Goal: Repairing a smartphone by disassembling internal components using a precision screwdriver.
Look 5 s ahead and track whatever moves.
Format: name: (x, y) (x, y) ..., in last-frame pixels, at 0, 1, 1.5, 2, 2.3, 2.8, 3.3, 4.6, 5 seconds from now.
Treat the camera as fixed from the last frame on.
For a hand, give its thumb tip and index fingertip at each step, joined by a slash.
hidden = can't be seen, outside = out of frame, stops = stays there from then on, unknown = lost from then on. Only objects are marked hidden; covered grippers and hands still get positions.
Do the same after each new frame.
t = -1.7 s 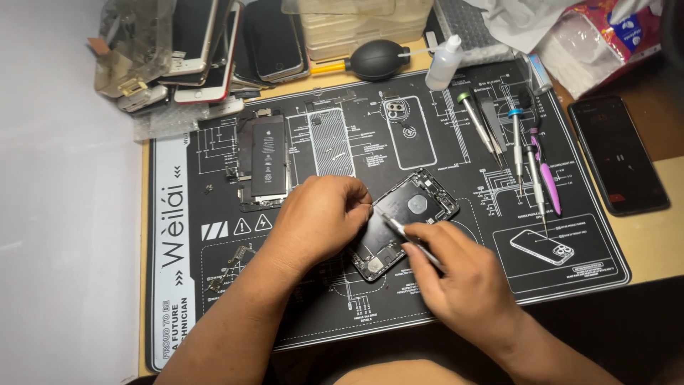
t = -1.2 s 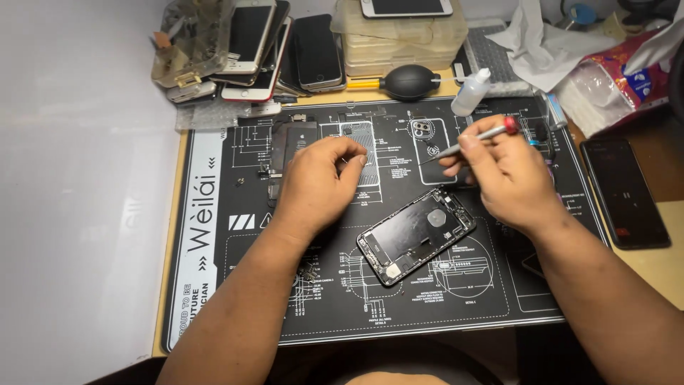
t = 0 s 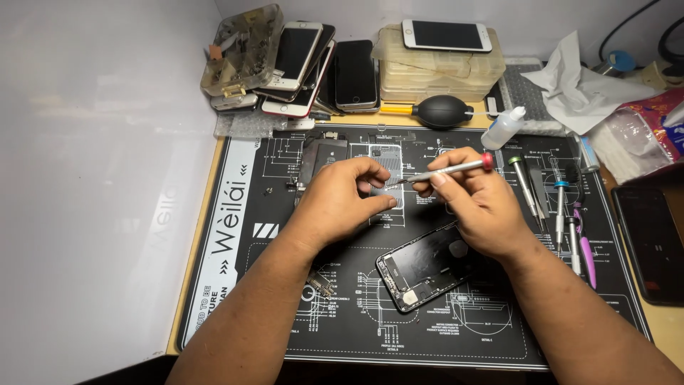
silver screwdriver with red cap: (447, 171) (479, 173) (479, 176) (508, 165) (516, 166) (532, 161) (540, 163) stops
left hand: (388, 205)/(387, 182) (413, 194)/(412, 188) (414, 194)/(413, 190) (376, 176)/(376, 175) (386, 180)/(375, 183) (375, 173)/(373, 185) (402, 258)/(391, 259) (389, 238)/(387, 242) (402, 260)/(395, 261)
right hand: (437, 177)/(430, 168) (472, 178)/(469, 169) (470, 182)/(466, 172) (496, 169)/(496, 161) (503, 170)/(500, 161) (517, 166)/(515, 158) (526, 169)/(522, 159) stops

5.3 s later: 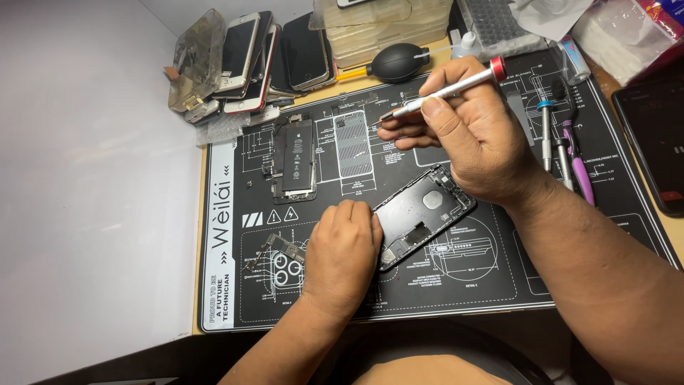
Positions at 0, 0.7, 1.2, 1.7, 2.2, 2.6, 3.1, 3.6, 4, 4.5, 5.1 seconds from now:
silver screwdriver with red cap: (445, 93) (446, 100) (430, 252) (400, 250) (399, 246) (402, 248) stops
left hand: (369, 215)/(361, 227) (366, 213)/(359, 205) (361, 213)/(360, 203) (359, 217)/(357, 210) (358, 218)/(358, 211) (357, 219)/(360, 214) (358, 218)/(358, 213) (350, 221)/(352, 209) (352, 217)/(346, 205) stops
right hand: (429, 102)/(425, 94) (428, 113)/(423, 102) (426, 257)/(424, 243) (401, 260)/(400, 250) (398, 257)/(398, 249) (393, 253)/(406, 249) (394, 250)/(417, 275) (393, 250)/(412, 264) (394, 249)/(408, 249) (404, 246)/(421, 252) (399, 241)/(418, 261)

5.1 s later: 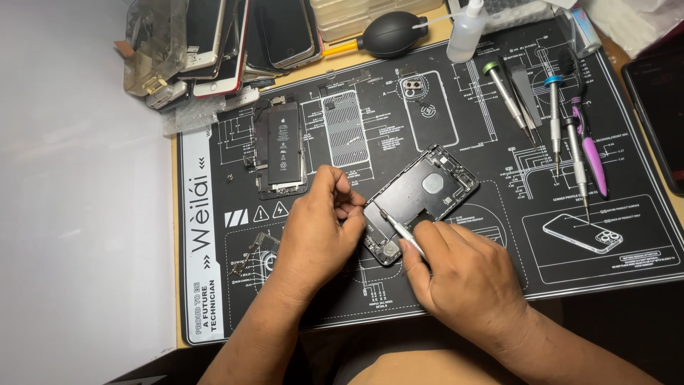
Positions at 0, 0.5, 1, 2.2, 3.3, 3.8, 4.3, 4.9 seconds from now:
silver screwdriver with red cap: (411, 240) (407, 239) (446, 238) (446, 42) (437, 83) (422, 92) (423, 93) (396, 98)
open black phone housing: (419, 204) (419, 203) (415, 201) (431, 225) stops
left hand: (354, 212)/(347, 198) (352, 212)/(345, 198) (405, 264)/(352, 206) (318, 133)/(319, 134) (326, 148)/(342, 144) (322, 136)/(339, 115) (317, 125)/(335, 121) (325, 125)/(328, 122)
right hand: (407, 238)/(429, 259) (402, 242)/(427, 262) (440, 247)/(443, 232) (439, 29)/(432, 43) (415, 102)/(418, 92) (407, 106)/(406, 98) (404, 108)/(403, 98) (385, 101)/(372, 94)

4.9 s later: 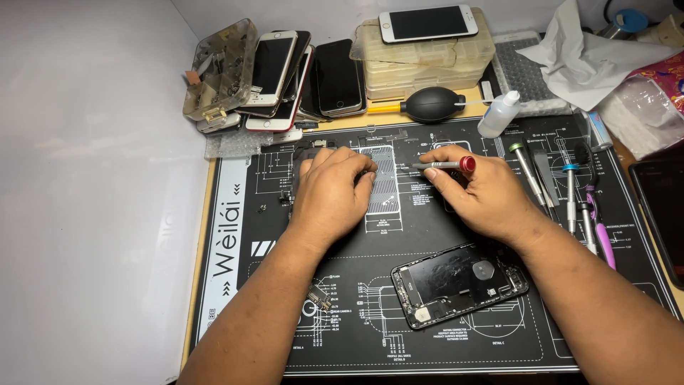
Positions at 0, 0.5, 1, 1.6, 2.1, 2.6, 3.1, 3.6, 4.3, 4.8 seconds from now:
silver screwdriver with red cap: (442, 165) (458, 159) (471, 161) (471, 164) (471, 163) (475, 163) (516, 242) (449, 324) (438, 322) (438, 330)
left hand: (370, 176)/(372, 173) (384, 181)/(385, 165) (401, 184)/(403, 178) (402, 186)/(405, 182) (402, 186)/(402, 185) (399, 188)/(399, 183) (403, 334)/(384, 265) (410, 351)/(396, 268) (406, 319)/(388, 270) (404, 319)/(388, 271)
right hand: (432, 166)/(421, 158) (447, 167)/(436, 158) (456, 169)/(441, 162) (452, 168)/(440, 163) (451, 167)/(437, 165) (453, 169)/(440, 161) (521, 251)/(507, 230) (450, 339)/(453, 334) (441, 336)/(443, 331) (428, 332)/(442, 322)

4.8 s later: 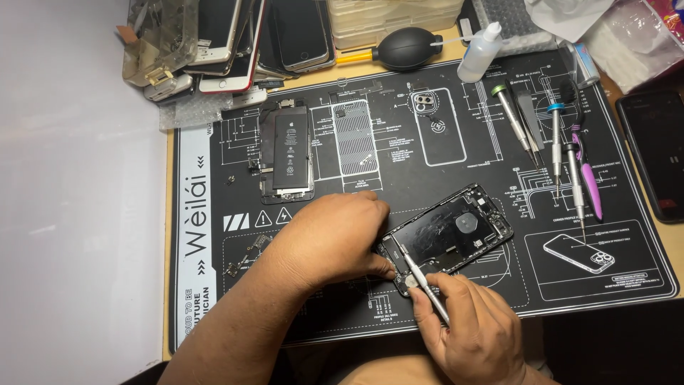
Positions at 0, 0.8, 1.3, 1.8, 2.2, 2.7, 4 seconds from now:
silver screwdriver with red cap: (425, 287) (421, 274) (420, 273) (424, 281) (417, 266) (463, 271) (445, 95)
open black phone housing: (446, 240) (445, 237) (444, 236) (443, 233) (441, 232) (439, 235) (432, 240)
left hand: (391, 279)/(371, 233) (390, 277)/(373, 232) (391, 276)/(373, 232) (391, 274)/(374, 231) (391, 274)/(374, 231) (390, 273)/(368, 241) (374, 149)/(369, 131)
right hand: (415, 290)/(429, 279) (422, 281)/(428, 284) (417, 281)/(424, 274) (417, 278)/(424, 271) (417, 274)/(422, 270) (460, 286)/(446, 264) (445, 86)/(438, 98)

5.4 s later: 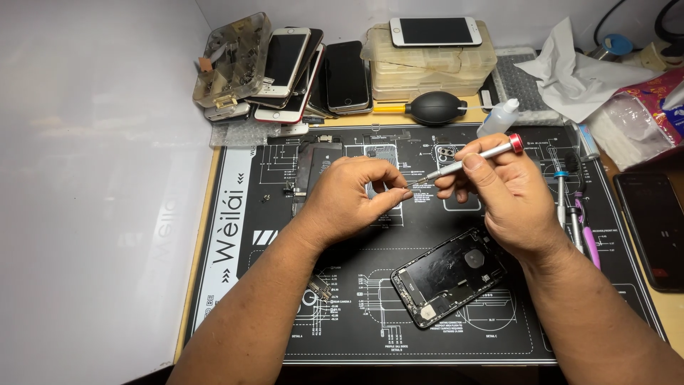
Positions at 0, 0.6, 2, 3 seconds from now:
silver screwdriver with red cap: (470, 161) (470, 164) (481, 299) (466, 292)
open black phone housing: (451, 277) (451, 277) (471, 274) (470, 271)
left hand: (410, 193)/(401, 195) (409, 191)/(402, 195) (424, 252)/(434, 250) (417, 255)/(430, 251)
right hand: (468, 156)/(464, 161) (466, 160)/(461, 162) (475, 301)/(485, 315) (464, 301)/(475, 315)

